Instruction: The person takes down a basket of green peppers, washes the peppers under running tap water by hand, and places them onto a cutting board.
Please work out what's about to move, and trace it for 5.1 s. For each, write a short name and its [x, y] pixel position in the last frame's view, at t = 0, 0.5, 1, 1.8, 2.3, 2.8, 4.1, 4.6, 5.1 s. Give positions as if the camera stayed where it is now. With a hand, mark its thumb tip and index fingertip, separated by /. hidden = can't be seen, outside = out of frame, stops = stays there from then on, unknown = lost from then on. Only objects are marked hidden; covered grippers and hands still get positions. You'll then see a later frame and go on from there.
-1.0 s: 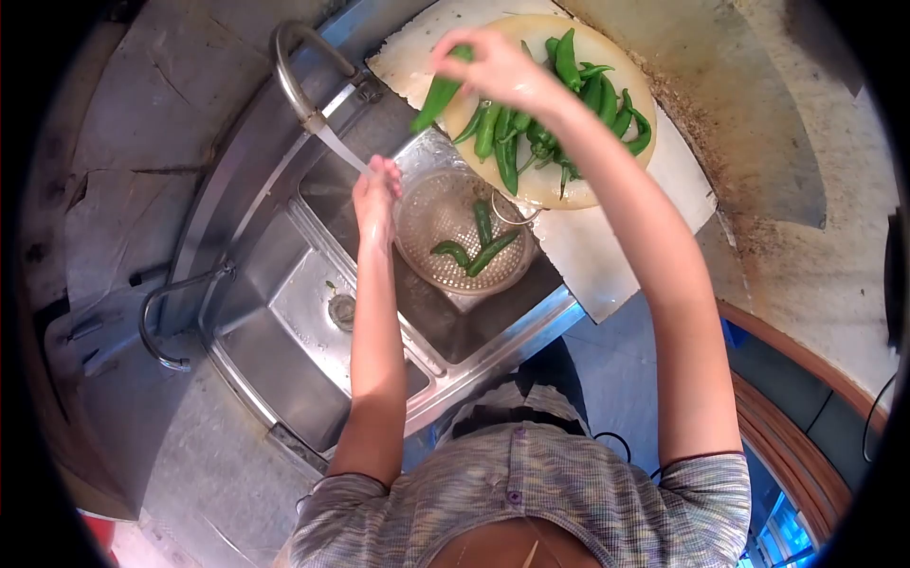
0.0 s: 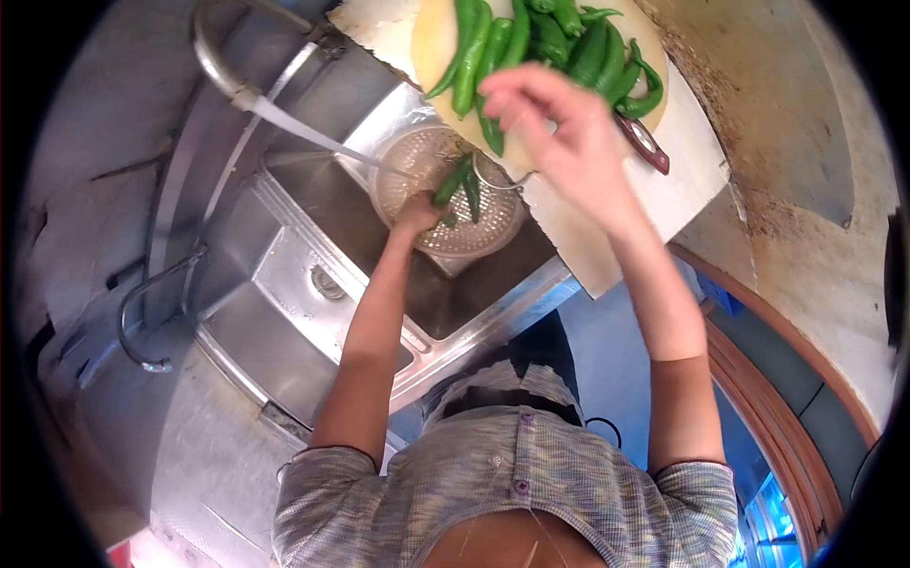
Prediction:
long green pepper: [452, 182] [373, 134] [393, 158] [463, 147] [578, 54] [576, 42] stops
small curved green pepper: [446, 214] [446, 214] [446, 214] [446, 214] [437, 209] [390, 148] [353, 151] [545, 7] [495, 10]
straight dark green pepper: [472, 193] [472, 193] [472, 193] [472, 193] [472, 193] [472, 193] [472, 193] [472, 193] [441, 154]
left hand: [449, 206]/[439, 199] [376, 141]/[395, 142] [357, 109]/[379, 116] [367, 127]/[371, 132] [449, 219]/[442, 225] [399, 160]/[399, 169] [351, 102]/[369, 102] [460, 178]/[452, 170] [451, 183]/[439, 185]
right hand: [497, 104]/[486, 92] [392, 164]/[396, 163] [410, 185]/[419, 169] [507, 187]/[519, 147] [578, 124]/[599, 97] [447, 186]/[446, 167] [369, 159]/[353, 142] [561, 40]/[566, 22] [541, 84]/[533, 71]

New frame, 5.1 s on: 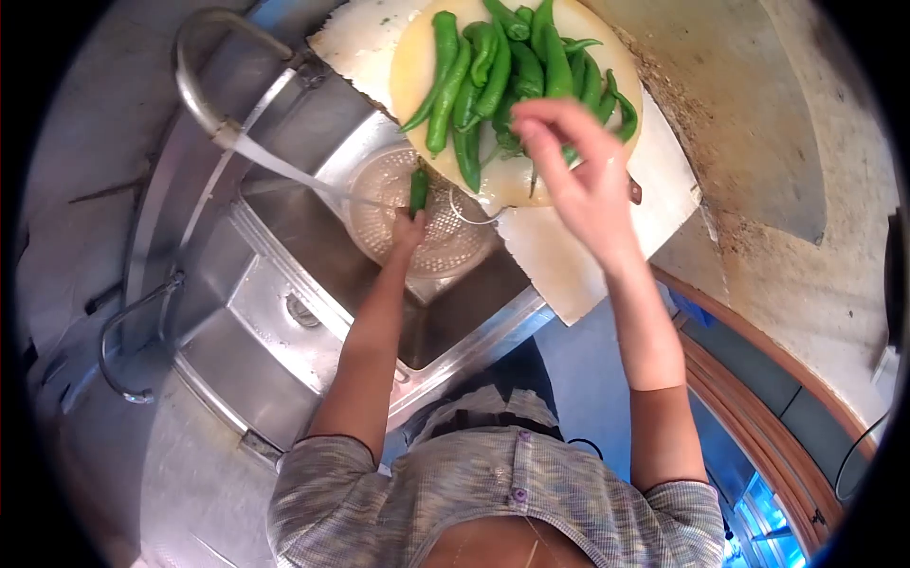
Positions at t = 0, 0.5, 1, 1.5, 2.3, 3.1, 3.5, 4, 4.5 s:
straight dark green pepper: [418, 192] [302, 221] [301, 211] [346, 202] [339, 221] [423, 15] [505, 22] [505, 36] [505, 36]
round metal colander: [422, 212] [422, 212] [422, 212] [422, 212] [422, 212] [422, 212] [422, 212] [422, 212] [338, 223]
left hand: [424, 211]/[413, 214] [319, 215]/[355, 219] [309, 201]/[337, 201] [328, 148]/[343, 154] [307, 189]/[335, 172] [317, 98]/[339, 110] [306, 72]/[320, 76] [324, 121]/[325, 131] [314, 201]/[308, 210]
right hand: [522, 131]/[514, 116] [299, 160]/[317, 164] [300, 162]/[309, 148] [353, 208]/[355, 181] [309, 175]/[318, 172] [422, 5]/[421, 4] [490, 99]/[483, 59] [543, 123]/[560, 68] [654, 261]/[657, 236]

